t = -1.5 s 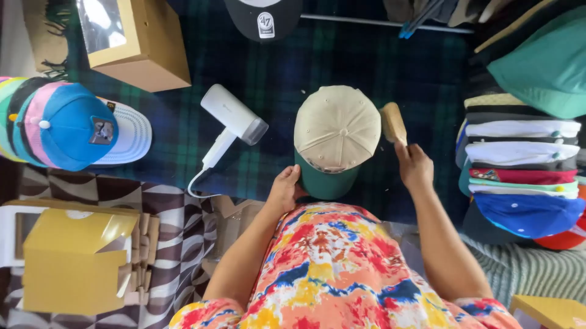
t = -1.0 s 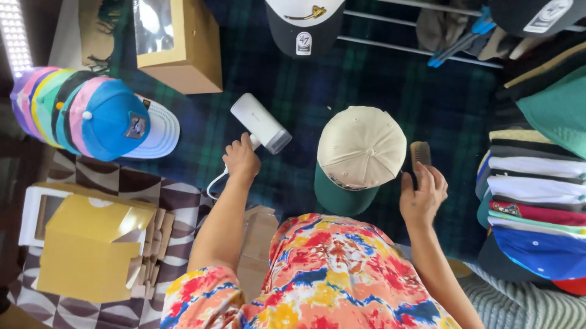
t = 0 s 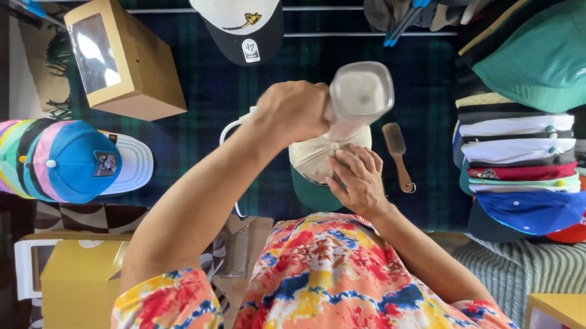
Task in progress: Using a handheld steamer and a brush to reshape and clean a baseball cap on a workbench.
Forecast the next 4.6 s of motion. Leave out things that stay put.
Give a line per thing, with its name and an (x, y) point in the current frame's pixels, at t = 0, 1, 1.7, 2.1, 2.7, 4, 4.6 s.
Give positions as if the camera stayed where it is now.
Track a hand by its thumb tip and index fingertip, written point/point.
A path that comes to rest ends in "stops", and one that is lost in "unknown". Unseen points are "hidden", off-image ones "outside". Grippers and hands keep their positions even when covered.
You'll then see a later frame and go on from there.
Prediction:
white handheld steamer: (357, 99) (387, 102) (330, 105) (379, 100) (329, 99) (381, 70) (336, 108)
left hand: (318, 122)/(319, 105) (345, 116)/(345, 103) (308, 131)/(294, 110) (339, 123)/(335, 104) (308, 131)/(293, 113) (339, 90)/(336, 85) (302, 128)/(291, 113)

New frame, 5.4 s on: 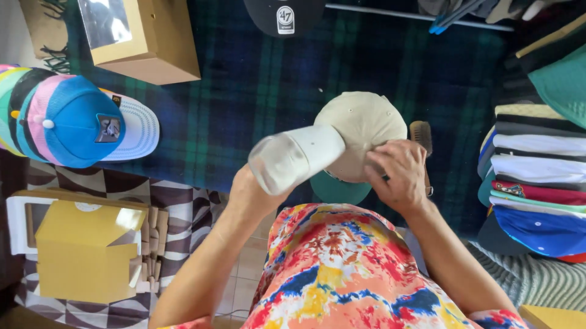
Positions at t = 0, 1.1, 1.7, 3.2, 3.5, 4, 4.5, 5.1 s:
white handheld steamer: (296, 157) (276, 129) (298, 75) (321, 126) (328, 121) (279, 132) (284, 98) (303, 72)
left hand: (295, 165)/(275, 153) (281, 148)/(276, 153) (288, 100)/(282, 104) (309, 151)/(290, 143) (317, 147)/(301, 137) (283, 154)/(279, 158) (284, 121)/(279, 126) (291, 96)/(285, 90)
right hand: (361, 169)/(367, 153) (362, 126)/(376, 96) (367, 118)/(375, 93) (380, 104)/(376, 89) (383, 104)/(378, 89) (386, 101)/(380, 88) (386, 103)/(380, 89) (372, 95)/(368, 88)

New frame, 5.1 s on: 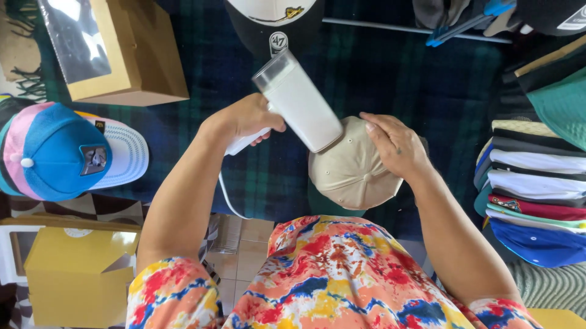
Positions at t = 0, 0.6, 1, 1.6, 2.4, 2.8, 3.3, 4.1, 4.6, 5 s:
white handheld steamer: (298, 101) (339, 124) (360, 140) (303, 202) (433, 168) (432, 149) (394, 129) (426, 90) (450, 169) (426, 147)
left hand: (287, 128)/(280, 118) (332, 159)/(306, 145) (333, 176)/(314, 149) (327, 235)/(301, 208) (358, 117)/(346, 125) (355, 109)/(344, 120) (352, 109)/(348, 124) (369, 160)/(367, 152) (372, 131)/(358, 115) (382, 118)/(372, 128)
right hand: (369, 125)/(364, 116) (392, 111)/(376, 107) (405, 115)/(384, 121) (329, 270)/(329, 224) (434, 207)/(453, 197) (435, 194)/(451, 179) (405, 173)/(418, 152) (440, 100)/(445, 119) (450, 188)/(441, 192) (423, 190)/(441, 176)

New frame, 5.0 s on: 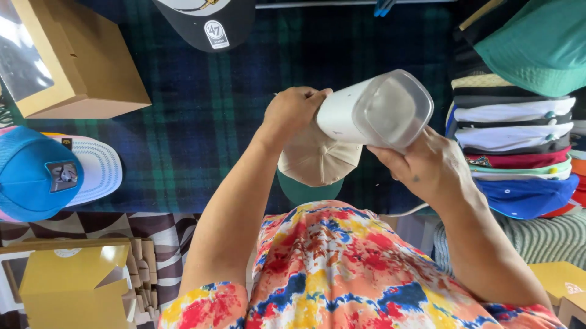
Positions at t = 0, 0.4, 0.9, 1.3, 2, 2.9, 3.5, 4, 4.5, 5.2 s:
white handheld steamer: (375, 111) (376, 127) (398, 162) (397, 158) (382, 117) (342, 88) (353, 96) (367, 119) (384, 74) (380, 123)
left hand: (327, 89)/(325, 102) (325, 90)/(320, 103) (306, 84)/(307, 100) (305, 87)/(305, 100) (273, 90)/(272, 107) (301, 189)/(292, 183) (287, 184)/(271, 173) (335, 173)/(338, 171) (335, 169)/(334, 162) (345, 98)/(342, 95)
right hand: (379, 153)/(395, 138) (377, 165)/(390, 152) (402, 199)/(416, 182) (402, 191)/(421, 180) (386, 159)/(408, 152) (349, 132)/(368, 100) (359, 139)/(385, 119) (371, 160)/(395, 146) (400, 85)/(396, 97) (375, 159)/(400, 148)

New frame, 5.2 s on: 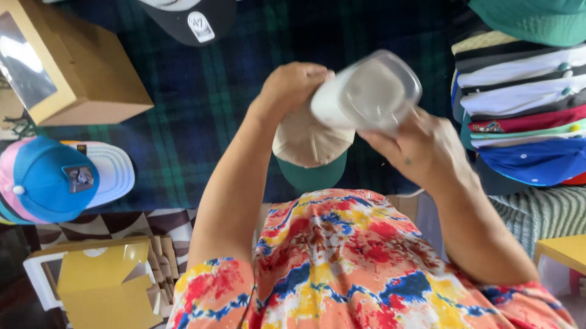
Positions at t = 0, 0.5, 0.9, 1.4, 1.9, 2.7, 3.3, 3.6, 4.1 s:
white handheld steamer: (366, 93) (388, 170) (379, 161) (375, 184) (387, 166) (357, 139) (380, 186) (386, 143) (390, 122)
left hand: (331, 74)/(331, 72) (329, 70)/(316, 76) (330, 67)/(315, 75) (331, 65)/(315, 83) stops
right hand: (364, 130)/(391, 117) (384, 199)/(406, 176) (375, 193)/(400, 177) (367, 186)/(390, 167) (386, 177)/(390, 171) (357, 174)/(375, 151) (354, 185)/(370, 174) (381, 179)/(398, 171) (393, 161)/(411, 145)

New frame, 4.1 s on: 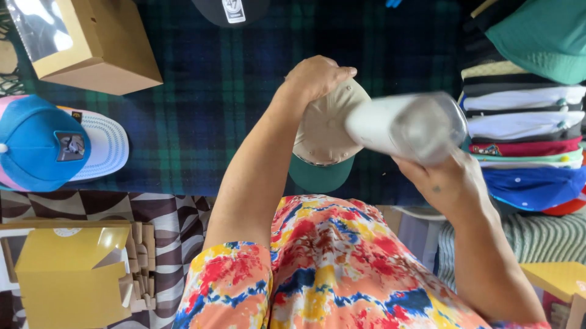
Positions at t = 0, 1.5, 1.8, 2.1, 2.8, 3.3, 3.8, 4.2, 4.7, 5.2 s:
white handheld steamer: (406, 127) (383, 88) (409, 157) (406, 132) (402, 93) (399, 119) (265, 81) (381, 71) (322, 70) (378, 67)
left hand: (352, 69)/(338, 78) (352, 67)/(341, 79) (351, 69)/(335, 79) (357, 66)/(334, 77) (334, 78)/(319, 92) (401, 203)/(380, 150) (257, 120)/(247, 100) (347, 108)/(333, 90) (295, 110)/(278, 85) (337, 99)/(330, 78)
right hand: (404, 166)/(423, 152) (383, 136)/(411, 128) (409, 175)/(411, 165) (401, 151)/(396, 150) (404, 111)/(402, 120) (360, 163)/(367, 141) (316, 164)/(314, 145) (318, 165)/(313, 146) (320, 165)/(314, 147) (324, 164)/(316, 147)

